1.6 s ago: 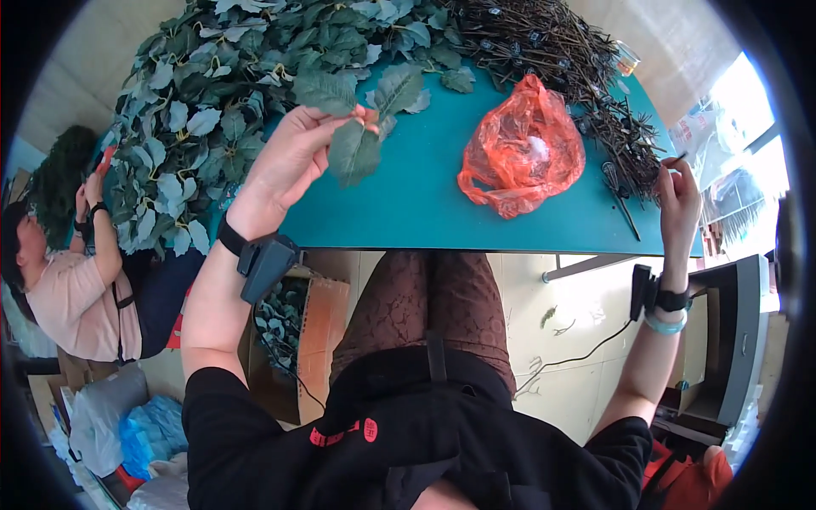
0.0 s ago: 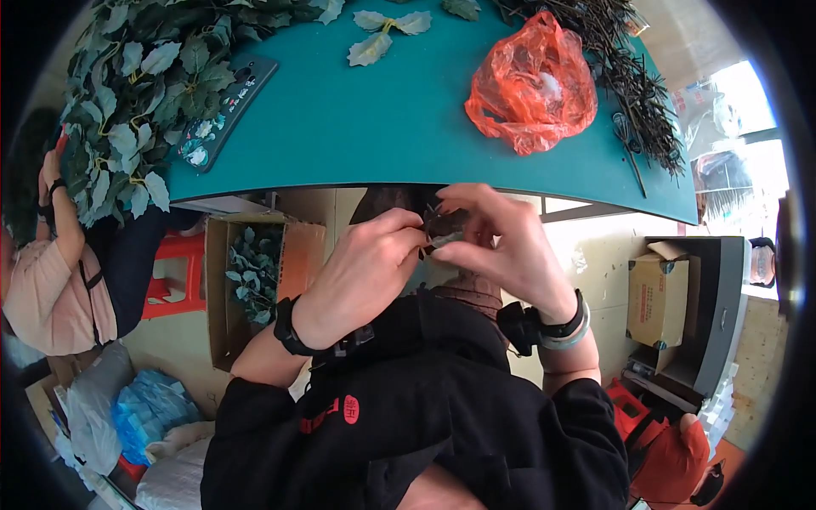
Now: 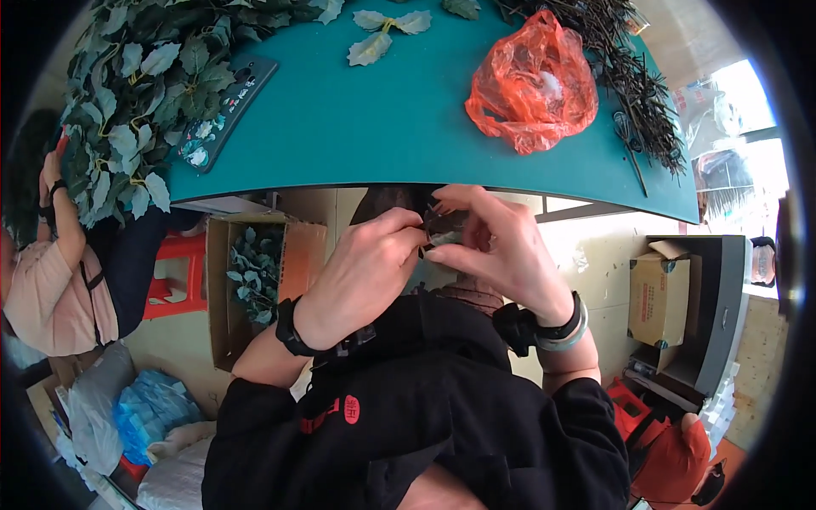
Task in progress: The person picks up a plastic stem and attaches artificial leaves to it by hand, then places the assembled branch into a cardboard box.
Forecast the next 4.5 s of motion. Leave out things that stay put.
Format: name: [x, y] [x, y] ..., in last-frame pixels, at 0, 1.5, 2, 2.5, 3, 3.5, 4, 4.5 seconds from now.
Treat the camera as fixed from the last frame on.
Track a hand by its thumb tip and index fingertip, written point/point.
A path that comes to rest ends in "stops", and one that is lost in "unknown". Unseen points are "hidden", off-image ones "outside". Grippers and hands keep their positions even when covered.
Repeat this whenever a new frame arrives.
green three-leaf sprig: [440, 229] [429, 269] [392, 82] [417, 99] [427, 99] [400, 100] [394, 108] [441, 182]
brown plastic stem with tag: [433, 232] [482, 222] [602, 148] [576, 135] [589, 139] [544, 212] [481, 218] [470, 205]
left hand: [414, 251]/[420, 245] [421, 244]/[427, 233] [363, 95]/[378, 75] [386, 102]/[392, 75] [400, 103]/[407, 74] [346, 70]/[372, 76] [393, 134]/[365, 130] [426, 221]/[414, 217]
right hand: [446, 244]/[449, 198] [512, 217]/[507, 208] [607, 115]/[608, 117] [565, 96]/[572, 101] [581, 99]/[585, 104] [555, 184]/[558, 186] [493, 193]/[497, 193] [470, 199]/[477, 197]

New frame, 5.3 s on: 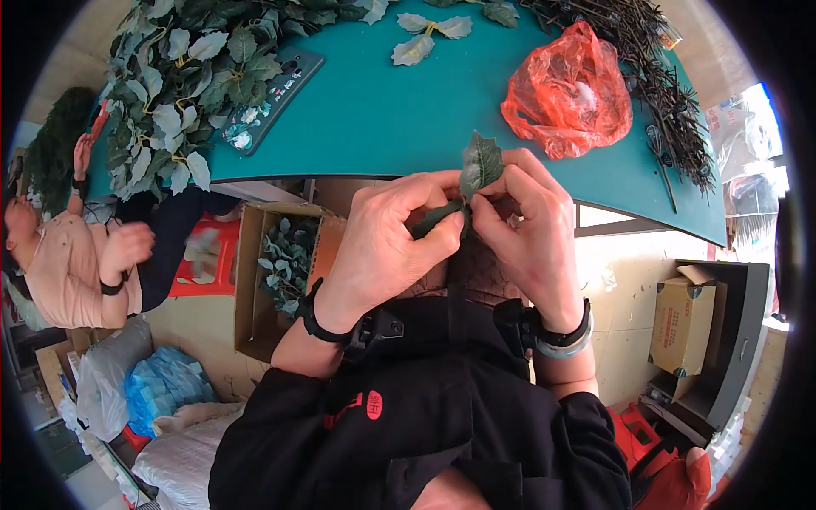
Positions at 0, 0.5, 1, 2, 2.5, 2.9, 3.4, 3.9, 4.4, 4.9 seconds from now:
green three-leaf sprig: [469, 191] [476, 218] [474, 215] [459, 210] [457, 200] [469, 208] [492, 198] [460, 139] [297, 241] hidden
brown plastic stem with tag: [487, 217] [464, 223] [458, 226] [448, 228] [450, 226] [451, 225] [460, 210] [453, 184] [292, 260] hidden
left hand: [454, 219]/[443, 213] [434, 182]/[438, 180] [449, 190]/[457, 184] [443, 191]/[450, 192] [441, 193]/[449, 188] [444, 192]/[450, 189] [445, 212]/[446, 196] [432, 208]/[448, 211] [290, 271]/[298, 274] [286, 268]/[280, 248]
right hand: [480, 201]/[492, 195] [488, 206]/[491, 200] [486, 205]/[484, 198] [470, 203]/[467, 197] [463, 205]/[466, 197] [468, 204]/[473, 197] [480, 186]/[483, 182] [498, 197]/[501, 176] [592, 189]/[598, 176] [667, 188]/[672, 185]

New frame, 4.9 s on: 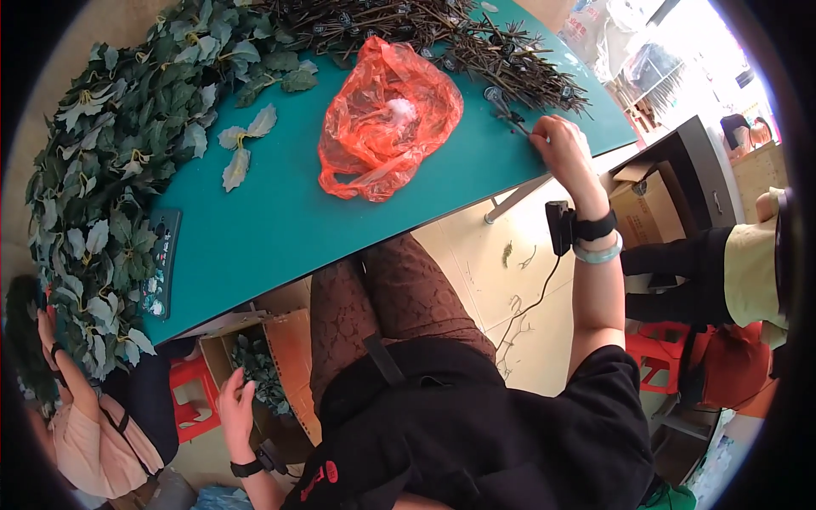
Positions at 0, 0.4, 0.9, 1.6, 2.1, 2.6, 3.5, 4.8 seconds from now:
brown plastic stem with tag: [513, 119] [447, 204] [410, 234] [415, 246] [420, 249] [447, 233] [433, 118] [315, 283]
green three-leaf sprig: [243, 140] [243, 140] [243, 140] [243, 140] [243, 140] [243, 140] [226, 149] [273, 258]
left hand: [249, 386]/[237, 373] [388, 295]/[394, 265] [385, 289]/[390, 279] [389, 289]/[392, 282] [394, 294]/[397, 284] [369, 248]/[371, 235] [216, 150]/[219, 148] [268, 265]/[258, 247]
right hand: [534, 132]/[538, 125] [446, 235]/[448, 234] [409, 247]/[394, 197] [426, 216]/[416, 208] [430, 224]/[430, 224] [463, 205]/[467, 209] [403, 109]/[416, 103] [305, 290]/[305, 287]

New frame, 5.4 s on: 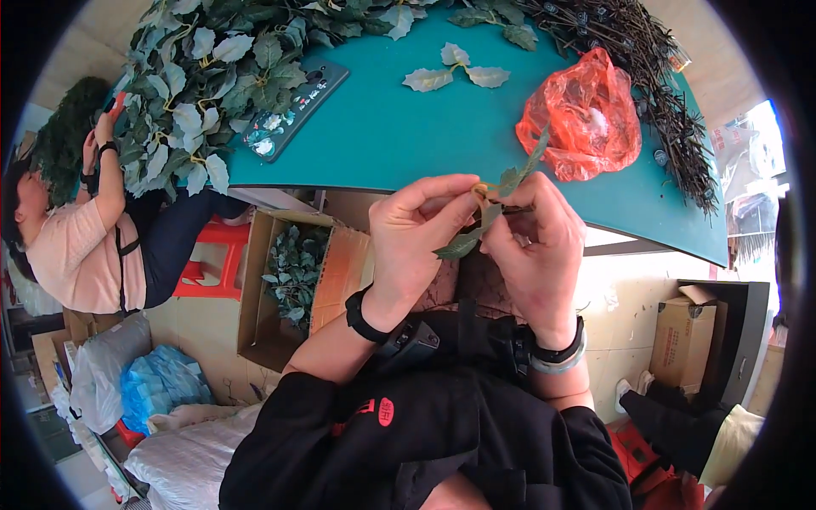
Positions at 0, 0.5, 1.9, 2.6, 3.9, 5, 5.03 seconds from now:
brown plastic stem with tag: [507, 212] [507, 210] [488, 202] [485, 217] hidden hidden hidden
green three-leaf sprig: [492, 204] [491, 197] [463, 175] [503, 192] [242, 271] hidden hidden
brown plastic stem with tag: hidden hidden hidden hidden [674, 158] [665, 186] [657, 188]
left hand: [470, 200]/[468, 176] [475, 203]/[476, 177] [460, 192]/[464, 180] [473, 201]/[479, 186] [235, 283]/[235, 278] [529, 252]/[539, 238] [539, 252]/[548, 238]
right hand: [490, 208]/[502, 205] [498, 209]/[510, 210] [475, 199]/[481, 195] [495, 211]/[510, 211] [677, 166]/[679, 160] [670, 191]/[665, 194] [661, 195]/[655, 197]

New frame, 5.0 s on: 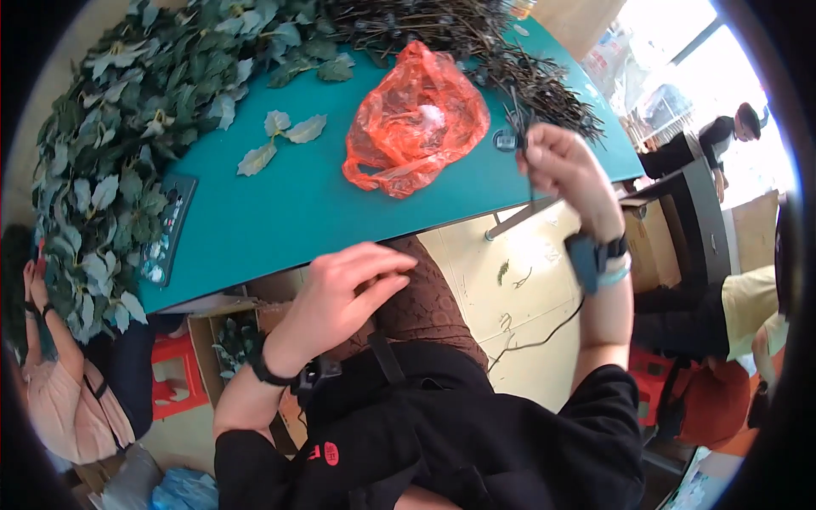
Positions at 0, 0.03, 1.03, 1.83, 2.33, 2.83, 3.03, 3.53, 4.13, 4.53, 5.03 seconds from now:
brown plastic stem with tag: [523, 147] [511, 154] [404, 223] [449, 217] [476, 128] [472, 124] [486, 134] [357, 264] [351, 260] [348, 260] [336, 276]
green three-leaf sprig: [278, 136] [278, 136] [278, 136] [278, 136] [290, 133] [263, 200] [262, 215] [318, 219] [337, 253] [335, 253] [332, 268]
left hand: [393, 281]/[399, 264] [403, 277]/[408, 259] [388, 269]/[386, 259] [380, 215]/[379, 203] [284, 137]/[283, 133] [252, 221]/[257, 215] [261, 230]/[262, 228] [320, 240]/[307, 219] [324, 260]/[308, 235] [322, 262]/[310, 237] [309, 268]/[313, 254]
right hand: [529, 149]/[527, 154] [517, 160]/[514, 164] [412, 215]/[407, 197] [472, 191]/[470, 188] [461, 108]/[465, 102] [458, 111]/[460, 103] [470, 109]/[474, 110] [361, 260]/[359, 245] [343, 260]/[347, 255] [341, 259]/[343, 256] [341, 269]/[337, 260]

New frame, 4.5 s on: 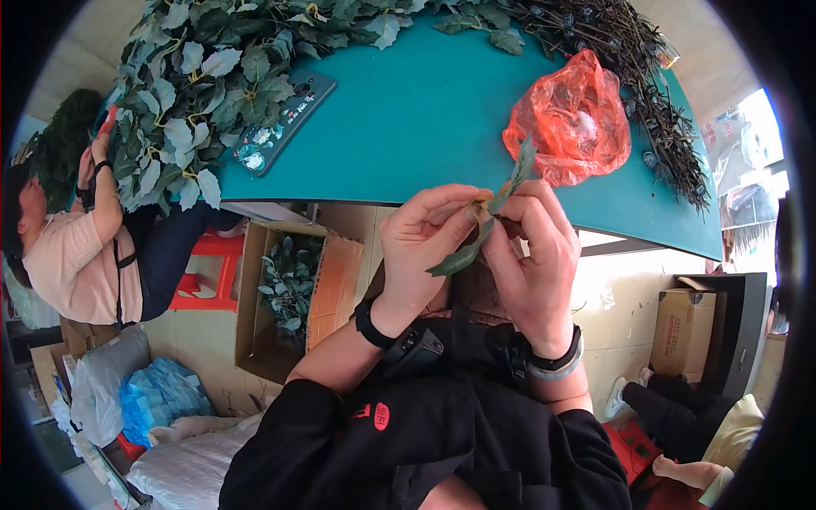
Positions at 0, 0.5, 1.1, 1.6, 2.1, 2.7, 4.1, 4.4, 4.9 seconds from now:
brown plastic stem with tag: [502, 222] [482, 232] [484, 235] hidden hidden [448, 217] hidden hidden hidden
green three-leaf sprig: [490, 210] [478, 224] [474, 225] [481, 212] [474, 226] [451, 188] hidden hidden hidden
brown plastic stem with tag: hidden hidden hidden hidden hidden hidden hidden [656, 105] [703, 116]
left hand: [469, 213]/[470, 185] [455, 215]/[463, 202] [459, 220]/[464, 210] [476, 214]/[480, 208] [475, 223]/[481, 212] [432, 244]/[443, 241] [230, 248]/[226, 233] [270, 94]/[272, 62] [403, 6]/outside
right hand: [494, 218]/[501, 216] [488, 228]/[493, 218] [484, 232]/[492, 223] [492, 221]/[503, 216] [484, 229]/[489, 225] [520, 198]/[520, 186] [674, 109]/[676, 101] [661, 102]/[663, 99] [717, 107]/[713, 114]

